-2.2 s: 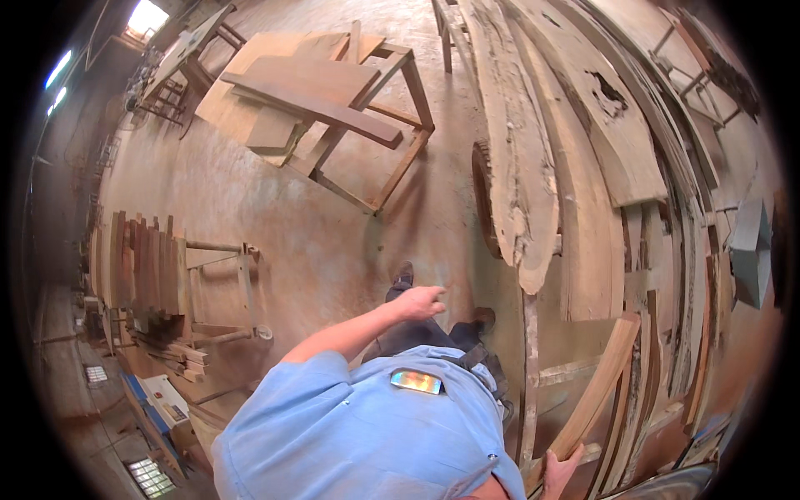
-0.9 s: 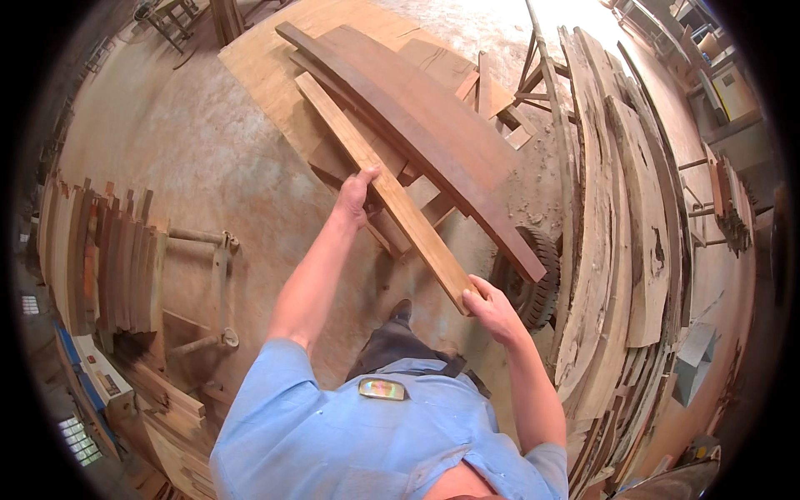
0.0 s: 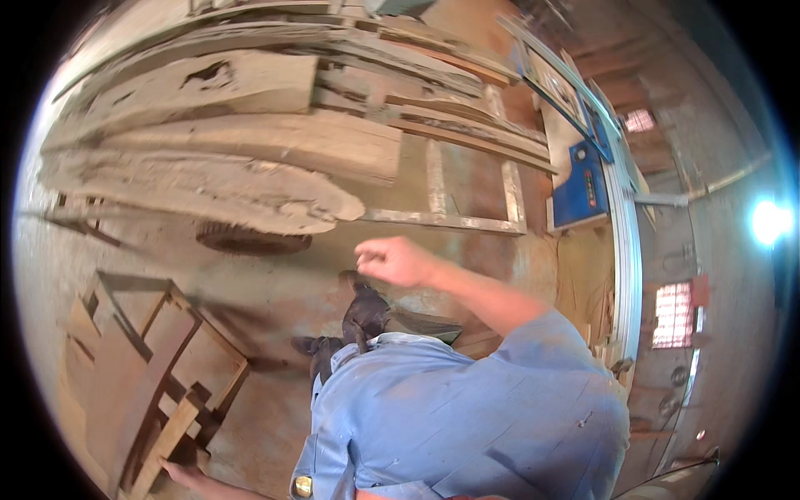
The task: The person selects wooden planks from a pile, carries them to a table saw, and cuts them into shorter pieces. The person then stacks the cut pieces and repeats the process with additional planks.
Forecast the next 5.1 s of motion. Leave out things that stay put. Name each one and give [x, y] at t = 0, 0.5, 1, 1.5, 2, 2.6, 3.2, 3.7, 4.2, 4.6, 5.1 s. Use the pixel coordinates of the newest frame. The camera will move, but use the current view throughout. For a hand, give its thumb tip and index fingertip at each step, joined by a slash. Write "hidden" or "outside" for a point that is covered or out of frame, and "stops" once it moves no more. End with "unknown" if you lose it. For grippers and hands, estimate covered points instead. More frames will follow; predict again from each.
reddish-brown narrow plank: [475, 144] [475, 144] [475, 144] [476, 150] [467, 155] [459, 159] [457, 162] [472, 200] [430, 158] [245, 277] [173, 416]
plank with rough bark edge: [472, 130] [472, 130] [472, 130] [474, 140] [468, 145] [462, 148] [462, 150] [481, 194] [448, 151] [239, 245] [156, 396]
pale yellowish plank: [472, 120] [472, 120] [472, 120] [483, 132] [477, 141] stops
left hand: [156, 454]/[166, 446] [269, 416]/[267, 420] [268, 370]/[250, 375] [297, 367]/[283, 371] [313, 362]/[297, 367] [323, 364]/[308, 370] [323, 357]/[307, 361] [334, 333]/[317, 331] [427, 229]/[399, 211] [323, 253]/[313, 236] [195, 395]/[182, 377]
right hand: [365, 270]/[360, 257] [486, 179]/[497, 155] [488, 163]/[491, 134] [486, 171]/[492, 147] [481, 183]/[490, 160] [479, 191]/[487, 164] [481, 195]/[487, 165] [494, 218]/[481, 217] [483, 204]/[459, 184] [367, 274]/[333, 209] [294, 332]/[259, 300]

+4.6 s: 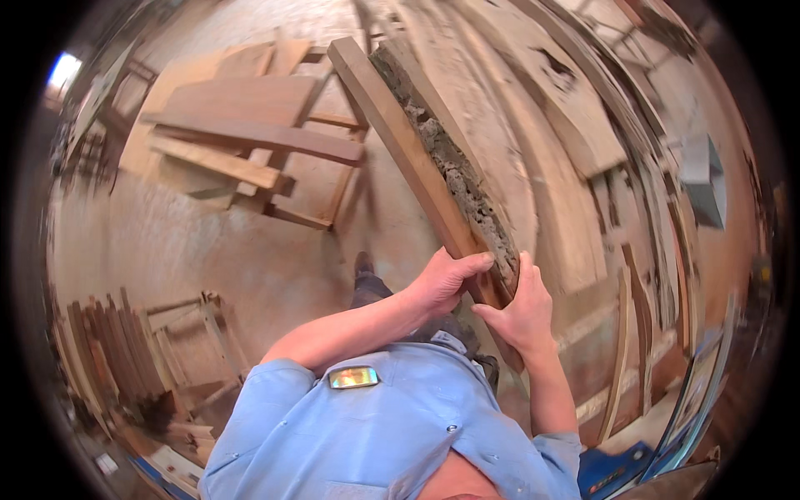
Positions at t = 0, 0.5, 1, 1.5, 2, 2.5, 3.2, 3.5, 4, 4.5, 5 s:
reddish-brown narrow plank: [431, 194] [260, 164] [236, 188] [240, 201] [237, 182] [230, 183] [220, 183] stops
plank with rough bark edge: [460, 175] [273, 142] [264, 141] [267, 131] [263, 134] [208, 161] [169, 180] [197, 176] [209, 189] stops
left hand: [489, 259]/[495, 242] [292, 179]/[303, 162] [234, 176]/[247, 168] [213, 181]/[221, 185] [210, 166]/[215, 178] [212, 185]/[221, 183] [211, 182]/[216, 183] [209, 181]/[216, 189] [193, 182]/[200, 182] [300, 242]/[294, 242] [344, 248]/[342, 239]
right hand: [479, 309]/[526, 250] [396, 261]/[412, 216] [350, 196]/[361, 182] [348, 181]/[360, 167] [336, 182]/[345, 169] [265, 194]/[285, 181] [240, 235]/[236, 197] [328, 218]/[344, 189] [492, 255]/[514, 240] [591, 370]/[608, 371] [601, 369]/[611, 367]

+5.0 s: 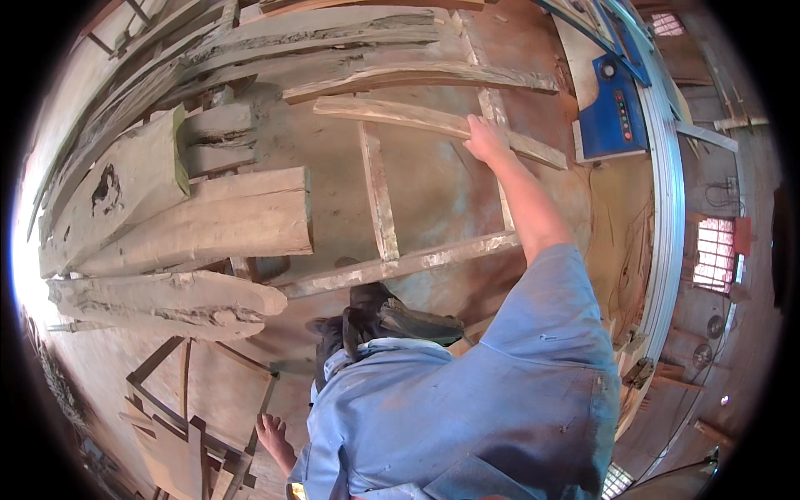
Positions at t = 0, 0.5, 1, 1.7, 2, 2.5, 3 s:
pale yellowish plank: [444, 122] [413, 171] [204, 269] [181, 468] outside outside [231, 486]
left hand: [270, 417]/[265, 412] [291, 400]/[284, 393] [283, 386]/[256, 359] [252, 453]/[245, 447] [244, 481]/[246, 475] [227, 479]/[240, 476] [243, 470]/[249, 469]
right hand: [467, 142]/[472, 124] [441, 181]/[434, 188] [173, 223]/[171, 261] [174, 467]/[165, 449] [169, 375]/[167, 362] [253, 238]/[261, 231] [382, 212]/[383, 204]

